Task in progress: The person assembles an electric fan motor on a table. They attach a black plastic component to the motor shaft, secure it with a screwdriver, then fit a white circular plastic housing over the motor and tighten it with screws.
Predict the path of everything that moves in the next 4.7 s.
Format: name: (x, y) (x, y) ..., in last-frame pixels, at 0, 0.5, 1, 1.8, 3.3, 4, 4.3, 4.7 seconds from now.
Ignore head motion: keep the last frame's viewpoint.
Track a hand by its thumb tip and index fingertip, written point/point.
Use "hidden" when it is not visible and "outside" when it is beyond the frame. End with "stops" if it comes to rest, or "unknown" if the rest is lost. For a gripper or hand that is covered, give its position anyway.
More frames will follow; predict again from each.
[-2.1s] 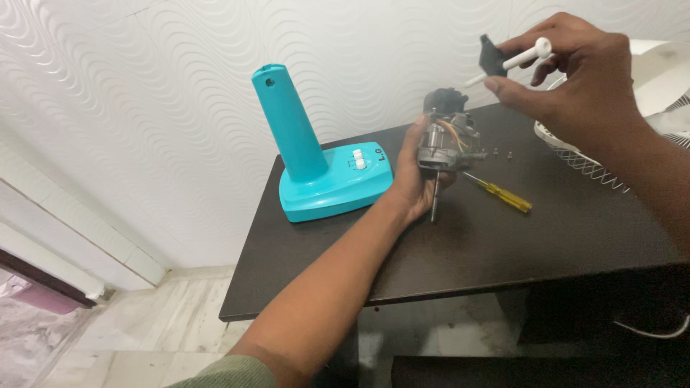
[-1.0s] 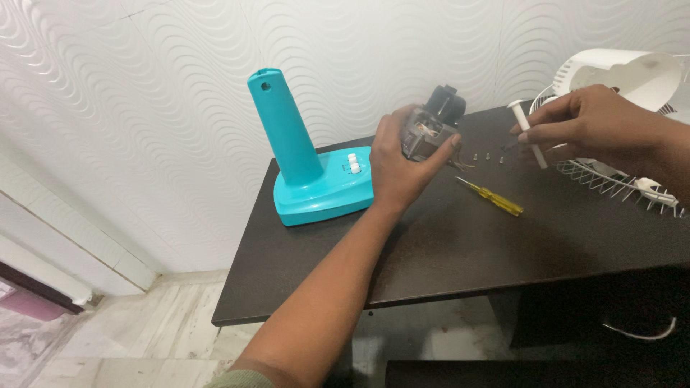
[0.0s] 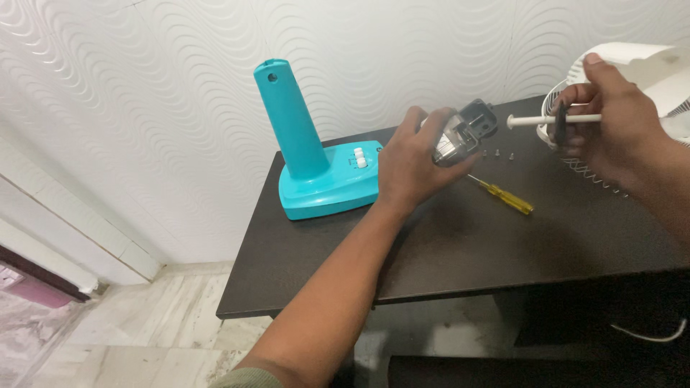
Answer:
black plastic cover with white pin: (561, 121) (539, 90) (540, 97) (559, 90) (534, 101) (505, 132) stops
left hand: (474, 158)/(451, 114) (476, 159)/(459, 111) (477, 157)/(458, 112) (478, 160)/(460, 112) (478, 160)/(460, 113) (479, 162)/(464, 114) stops
right hand: (588, 56)/(559, 113) (548, 74)/(533, 72) (544, 65)/(529, 81) (565, 60)/(549, 82) (541, 103)/(545, 84) (519, 136)/(516, 108) (525, 151)/(517, 115) (526, 150)/(523, 114)

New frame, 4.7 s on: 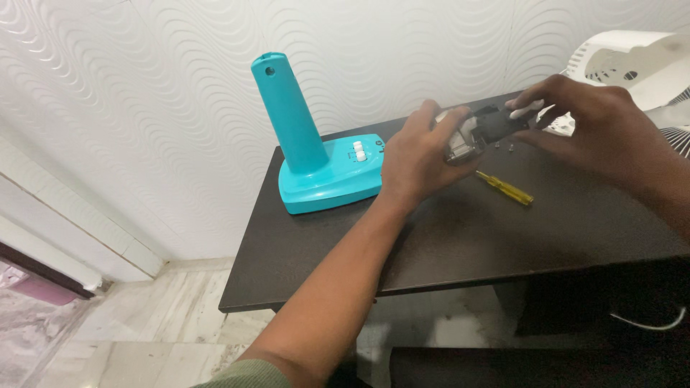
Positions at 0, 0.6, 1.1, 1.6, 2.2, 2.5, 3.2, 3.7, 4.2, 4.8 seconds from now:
grey metal fan motor: (465, 139) (465, 138) (465, 135) (457, 133) (426, 120) (422, 125) (429, 127) (439, 124) (446, 132) (448, 135)
black plastic cover with white pin: (500, 124) (497, 112) (493, 113) (486, 111) (422, 78) (400, 88) (415, 84) (439, 87) (454, 97) (460, 101)
yellow screwdriver: (505, 188) (505, 188) (505, 188) (505, 188) (505, 188) (505, 188) (500, 171) (538, 94) (522, 95) (524, 97)
left hand: (477, 158)/(467, 107) (480, 157)/(467, 106) (479, 155)/(464, 105) (473, 152)/(458, 105) (435, 104)/(419, 88) (402, 103)/(415, 100) (422, 108)/(416, 93) (453, 127)/(431, 94) (465, 139)/(442, 100) (469, 142)/(450, 103)
right hand: (526, 142)/(522, 106) (492, 140)/(505, 108) (499, 148)/(499, 100) (493, 144)/(494, 87) (515, 147)/(518, 121) (518, 144)/(519, 124) (501, 181)/(513, 173) (544, 100)/(529, 82) (538, 98)/(528, 89) (544, 97)/(530, 89)

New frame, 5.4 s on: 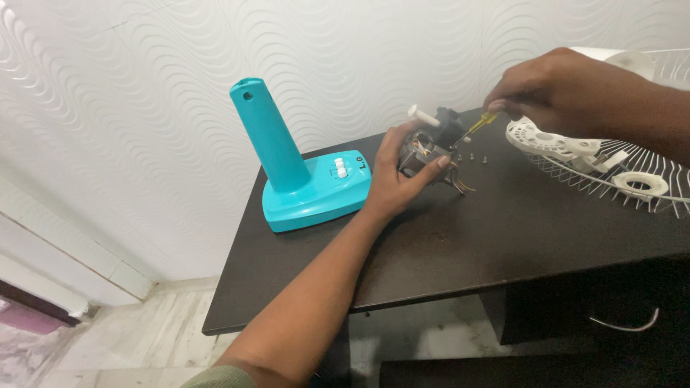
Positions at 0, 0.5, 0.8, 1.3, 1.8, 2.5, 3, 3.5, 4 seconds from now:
grey metal fan motor: (428, 155) (430, 155) (430, 156) (430, 157) (426, 167) (421, 163) (414, 168) stops
black plastic cover with white pin: (439, 123) (441, 123) (442, 122) (428, 117) (418, 130) (398, 141) stops
yellow screwdriver: (488, 116) (488, 114) (489, 116) (512, 155) (477, 160) (475, 159) (479, 153) stops
left hand: (446, 161)/(431, 124) (447, 162)/(432, 124) (446, 163)/(431, 124) (444, 140)/(421, 133) (437, 136)/(410, 139) (420, 138)/(392, 155) (587, 207)/(560, 199) (644, 242)/(593, 231) (507, 163)/(494, 134)
right hand: (497, 116)/(497, 111) (500, 106)/(498, 101) (497, 106)/(499, 99) (533, 158)/(522, 158) (483, 166)/(486, 163) (475, 163)/(485, 161) (482, 157)/(494, 162) (486, 155)/(494, 157) (481, 155)/(490, 155)

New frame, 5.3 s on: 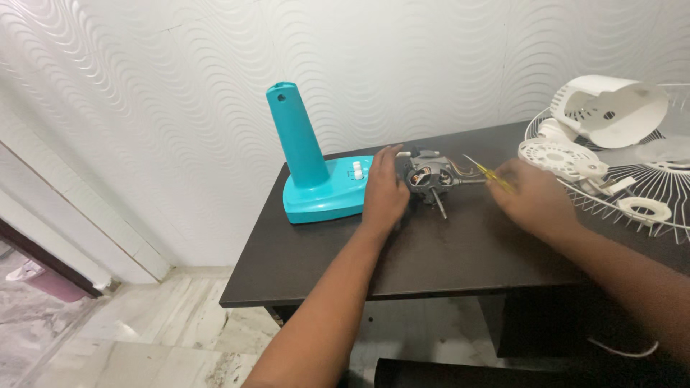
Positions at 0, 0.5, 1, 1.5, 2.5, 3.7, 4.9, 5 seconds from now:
yellow screwdriver: (492, 176) (491, 178) (486, 182) (488, 181) (497, 182) (516, 154) (485, 167) (496, 153)
left hand: (394, 181)/(399, 145) (394, 181)/(398, 148) (391, 180)/(391, 148) (384, 171)/(387, 158) (411, 162)/(406, 161) (421, 172)/(415, 154) (436, 203)/(411, 157) (435, 201)/(411, 156)
right hand: (491, 186)/(501, 176) (488, 187)/(498, 181) (487, 191)/(498, 184) (487, 190)/(499, 183) (489, 186)/(496, 176) (518, 169)/(512, 141) (486, 199)/(480, 180) (494, 188)/(486, 171)

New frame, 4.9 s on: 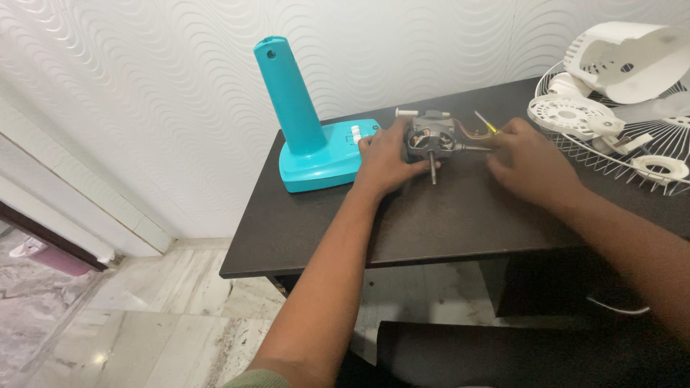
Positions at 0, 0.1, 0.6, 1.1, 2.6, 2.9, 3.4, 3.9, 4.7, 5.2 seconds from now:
grey metal fan motor: (430, 138) (431, 136) (431, 137) (432, 137) (447, 148) (445, 146) (446, 145) (447, 141) (428, 122) (424, 123)
black plastic cover with white pin: (418, 113) (411, 115) (411, 117) (412, 116) (444, 113) (441, 118) (430, 115) (432, 116) hidden hidden
yellow screwdriver: (491, 127) (503, 111) (617, 69) (629, 98) (539, 122) (541, 124) (544, 126) (543, 120) (512, 137) (527, 128)
small white plastic disc: hidden hidden hidden (607, 125) (506, 141) (508, 142) (510, 139) (506, 132) (492, 167) (504, 152)
left hand: (438, 169)/(412, 120) (438, 166)/(411, 119) (436, 165)/(410, 124) (436, 167)/(410, 124) (433, 177)/(430, 124) (435, 177)/(426, 124) (444, 110)/(412, 107) (474, 144)/(439, 116) (409, 107)/(432, 104) (401, 109)/(426, 107)
right hand: (491, 163)/(485, 143) (500, 150)/(492, 132) (576, 128)/(610, 101) (608, 140)/(610, 122) (510, 153)/(513, 144) (513, 150)/(514, 142) (512, 147)/(519, 136) (513, 139)/(517, 128) (497, 164)/(496, 158) (516, 148)/(508, 143)

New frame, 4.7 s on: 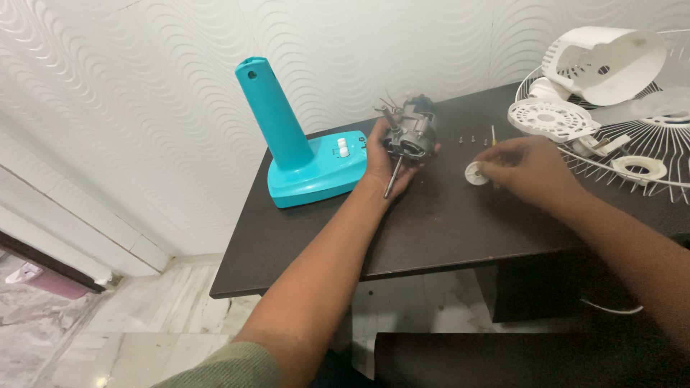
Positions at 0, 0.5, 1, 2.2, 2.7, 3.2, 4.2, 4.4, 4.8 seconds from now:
grey metal fan motor: (412, 131) (409, 132) (425, 140) (429, 143) (427, 144) (423, 151) (427, 166) (422, 166) (421, 165)
yellow screwdriver: (494, 142) (507, 134) (498, 92) (461, 91) (468, 105) (481, 125) (474, 137) (469, 137) (465, 135)
small white plastic disc: (477, 172) (486, 157) (463, 113) (443, 108) (444, 108) (450, 117) (463, 137) (455, 144) (453, 138)
left hand: (393, 118)/(416, 114) (385, 120)/(410, 117) (406, 124)/(430, 121) (412, 129)/(434, 129) (411, 128)/(435, 129) (409, 123)/(436, 127) (423, 138)/(446, 137) (418, 138)/(446, 133) (416, 129)/(443, 128)
right hand: (481, 170)/(480, 163) (497, 153)/(490, 149) (476, 129)/(477, 119) (448, 120)/(446, 105) (443, 130)/(449, 100) (448, 149)/(457, 114) (448, 170)/(459, 140) (443, 165)/(450, 146) (441, 158)/(445, 145)

